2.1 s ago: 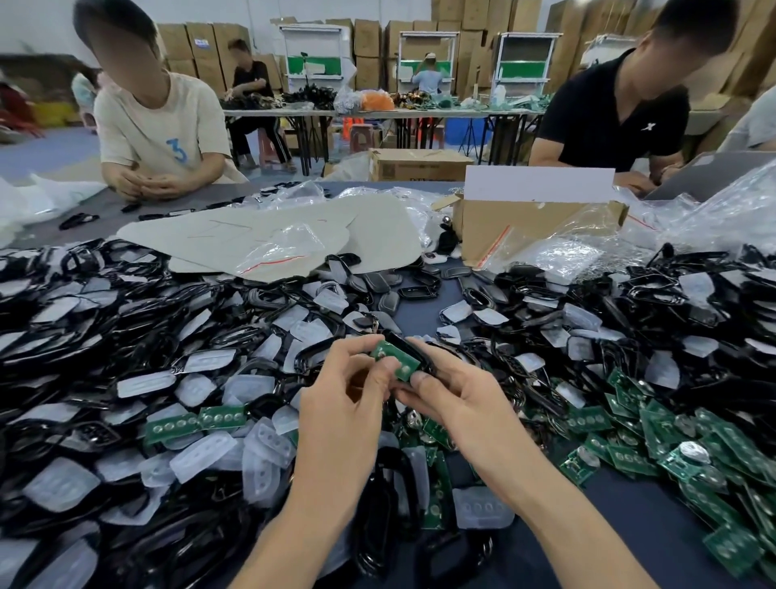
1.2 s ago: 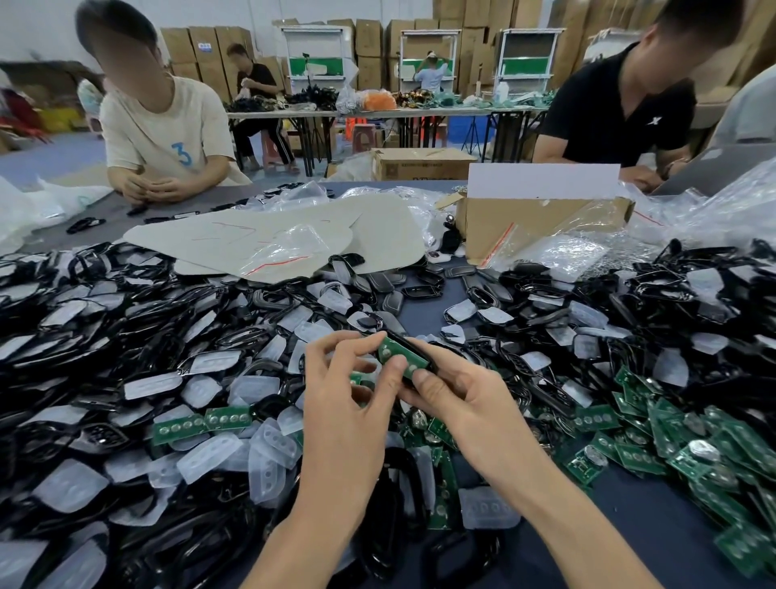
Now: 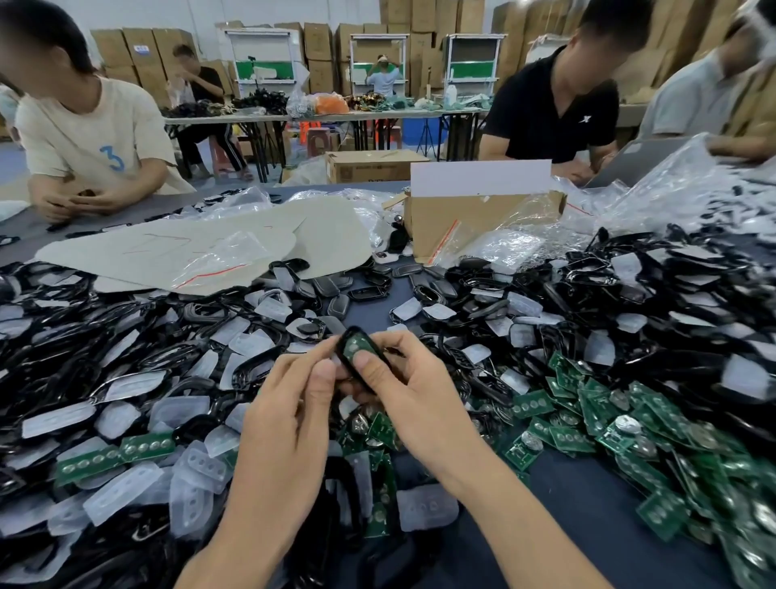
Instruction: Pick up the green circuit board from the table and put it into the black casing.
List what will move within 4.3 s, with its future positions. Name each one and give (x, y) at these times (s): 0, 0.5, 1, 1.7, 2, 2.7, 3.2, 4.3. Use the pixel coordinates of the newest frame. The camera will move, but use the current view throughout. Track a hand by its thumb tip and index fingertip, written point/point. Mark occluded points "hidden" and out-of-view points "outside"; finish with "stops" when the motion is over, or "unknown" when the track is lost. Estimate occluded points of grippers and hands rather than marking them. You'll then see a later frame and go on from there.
green circuit board: (360, 351) (361, 312) (130, 254) (149, 296) (167, 288) hidden hidden (336, 343)
black key fob casing: (361, 356) (361, 322) (127, 266) (148, 304) (166, 298) (333, 349) (346, 353) (334, 355)
black casing cover with grey button pad: hidden hidden hidden hidden outside (312, 358) (307, 364) (266, 356)
left hand: (324, 366)/(345, 338) (274, 360)/(298, 414) outside outside outside (309, 349)/(313, 347) (300, 367)/(311, 345) (269, 352)/(280, 346)
right hand: (356, 353)/(357, 348) (360, 304)/(361, 301) (123, 248)/(121, 238) (138, 292)/(138, 281) (157, 283)/(157, 275) (323, 327)/(308, 331) (323, 336)/(312, 338) (323, 352)/(319, 322)

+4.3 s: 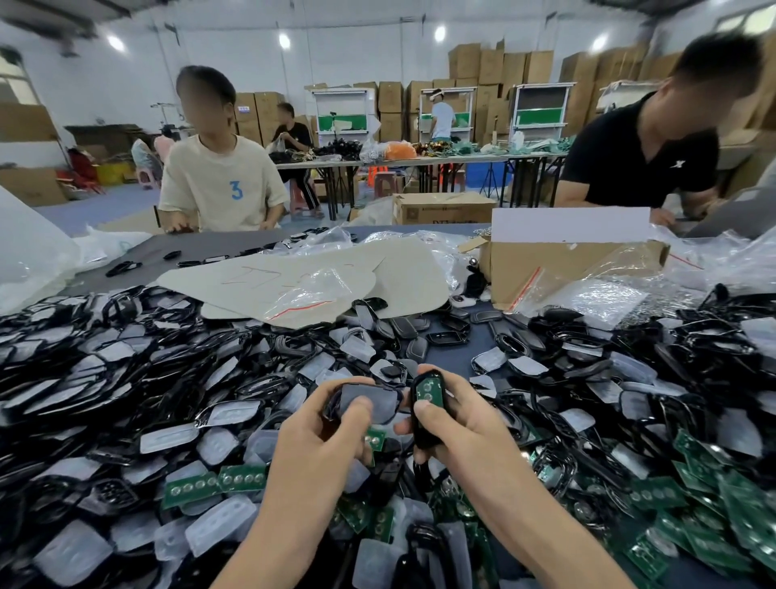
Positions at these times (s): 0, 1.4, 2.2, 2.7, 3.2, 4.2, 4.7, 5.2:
green circuit board: (429, 395) (413, 414) (411, 417) hidden hidden hidden hidden hidden
black key fob casing: (427, 407) (421, 410) (414, 415) (415, 401) (405, 405) (414, 406) (413, 408) (406, 398)
black casing cover with grey button pad: (365, 403) (385, 394) (384, 396) (399, 399) (396, 403) (410, 400) (411, 403) (405, 392)
left hand: (370, 400)/(377, 393) (386, 417)/(400, 387) (389, 427)/(396, 380) (392, 445)/(411, 376) (410, 441)/(390, 371) (386, 398)/(433, 437) (388, 406)/(427, 440) (381, 400)/(398, 429)
right hand: (415, 403)/(412, 370) (396, 408)/(394, 408) (396, 407)/(388, 429) (391, 412)/(390, 420) (380, 405)/(385, 434) (426, 382)/(411, 441) (409, 405)/(382, 399) (394, 404)/(381, 389)

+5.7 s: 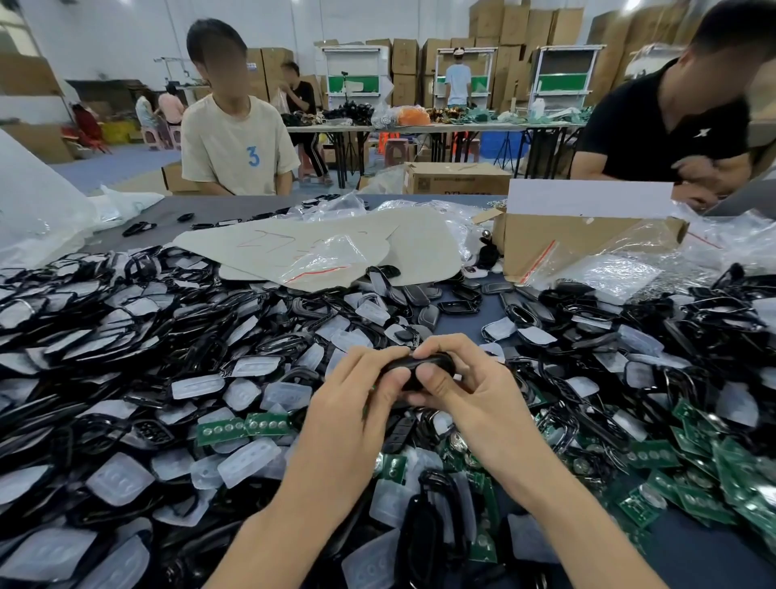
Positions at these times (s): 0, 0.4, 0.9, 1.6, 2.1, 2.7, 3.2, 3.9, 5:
black key fob casing: (418, 370) (409, 367) (403, 365) (405, 366) (400, 362) (404, 363) (400, 370) (404, 367) (408, 367)
black casing cover with grey button pad: (417, 366) (409, 362) (403, 360) (405, 361) (400, 357) (404, 358) (400, 364) (404, 362) (408, 362)
left hand: (400, 365)/(410, 350) (389, 361)/(407, 346) (390, 358)/(403, 345) (385, 356)/(407, 352) (386, 359)/(397, 341) (389, 362)/(396, 344) (379, 349)/(388, 354) (387, 364)/(403, 350) (379, 364)/(399, 345)
right hand: (416, 365)/(413, 355) (407, 367)/(402, 353) (406, 363)/(396, 350) (395, 379)/(401, 333) (411, 361)/(400, 340) (410, 365)/(404, 341) (390, 380)/(387, 344) (401, 372)/(401, 356) (398, 370)/(406, 353)

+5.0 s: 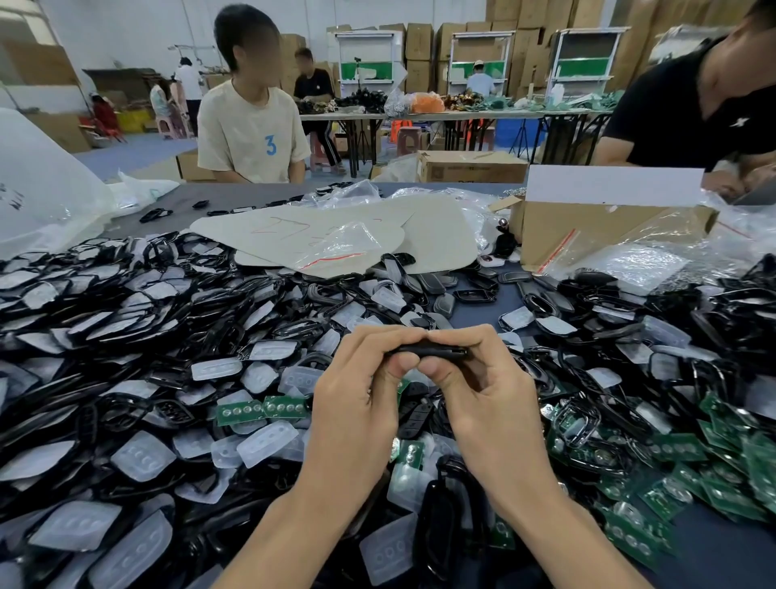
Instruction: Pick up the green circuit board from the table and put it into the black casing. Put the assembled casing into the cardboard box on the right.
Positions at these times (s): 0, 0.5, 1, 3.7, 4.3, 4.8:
left hand: (398, 349)/(419, 330) (413, 372)/(420, 327) (385, 378)/(418, 337) (530, 526)/(553, 527) (518, 431)/(507, 393) (519, 427)/(508, 424)
right hand: (418, 355)/(427, 338) (440, 369)/(415, 343) (422, 363)/(415, 337) (709, 484)/(696, 444) (569, 377)/(549, 349) (539, 392)/(527, 365)

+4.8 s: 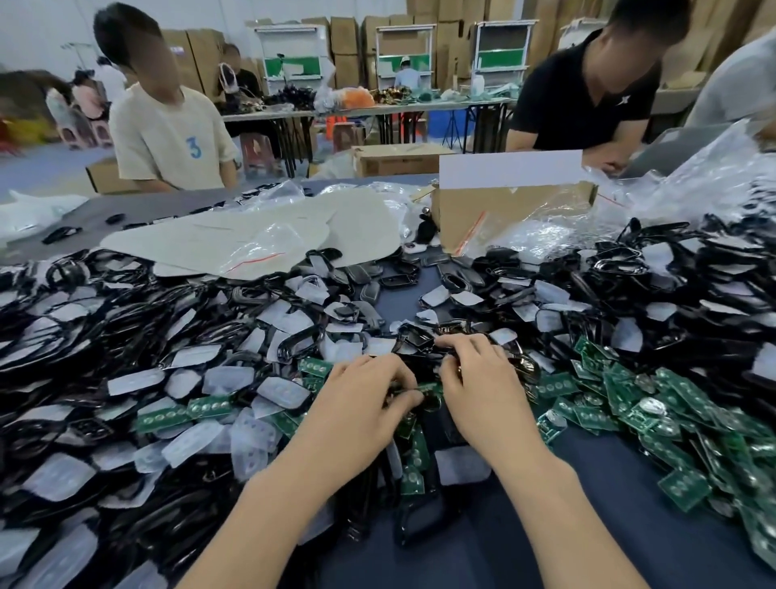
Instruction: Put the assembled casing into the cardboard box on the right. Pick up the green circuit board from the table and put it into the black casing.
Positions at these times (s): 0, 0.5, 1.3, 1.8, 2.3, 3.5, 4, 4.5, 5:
green circuit board: hidden (356, 333) (313, 320) (359, 324) (369, 332) (362, 330) (369, 334) (440, 299) (398, 317)
black key fob casing: (424, 362) (415, 331) (404, 312) (381, 322) (372, 321) (361, 320) (363, 329) (435, 303) (392, 320)
left hand: (424, 389)/(415, 387) (363, 337)/(365, 316) (329, 316)/(314, 302) (358, 329)/(350, 318) (358, 330)/(360, 323) (359, 326)/(341, 314) (357, 331)/(348, 307) (314, 306)/(280, 365) (329, 315)/(312, 376)
right hand: (446, 357)/(437, 336) (418, 337)/(429, 329) (424, 314)/(418, 295) (398, 327)/(386, 303) (391, 332)/(381, 309) (381, 336)/(370, 315) (367, 345)/(370, 327) (432, 307)/(436, 295) (391, 323)/(396, 315)

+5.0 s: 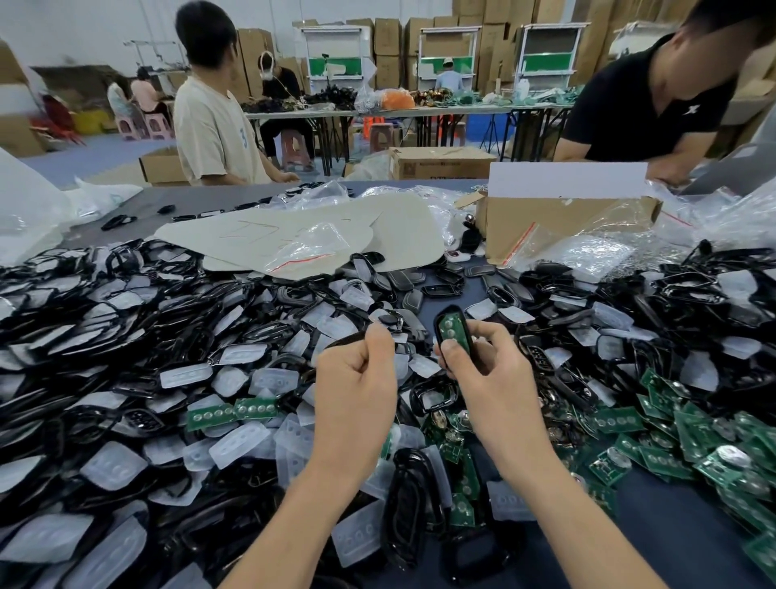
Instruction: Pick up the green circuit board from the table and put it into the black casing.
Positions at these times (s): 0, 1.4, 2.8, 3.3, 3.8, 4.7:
green circuit board: (452, 333) (278, 291) (434, 343) (433, 346) (441, 346) (429, 358)
black key fob casing: (453, 339) (277, 299) (438, 348) (437, 348) (446, 347) (430, 358)
black casing cover with grey button pad: hidden (84, 329) (395, 350) (370, 343) (348, 336) (395, 340)
left hand: (384, 326)/(368, 391) (96, 337)/(97, 328) (401, 342)/(405, 345) (380, 334)/(381, 332) (361, 333)/(350, 368) (396, 352)/(392, 323)
right hand: (444, 338)/(450, 330) (266, 301)/(276, 288) (429, 349)/(428, 323) (423, 352)/(416, 328) (432, 346)/(418, 327) (423, 356)/(422, 365)

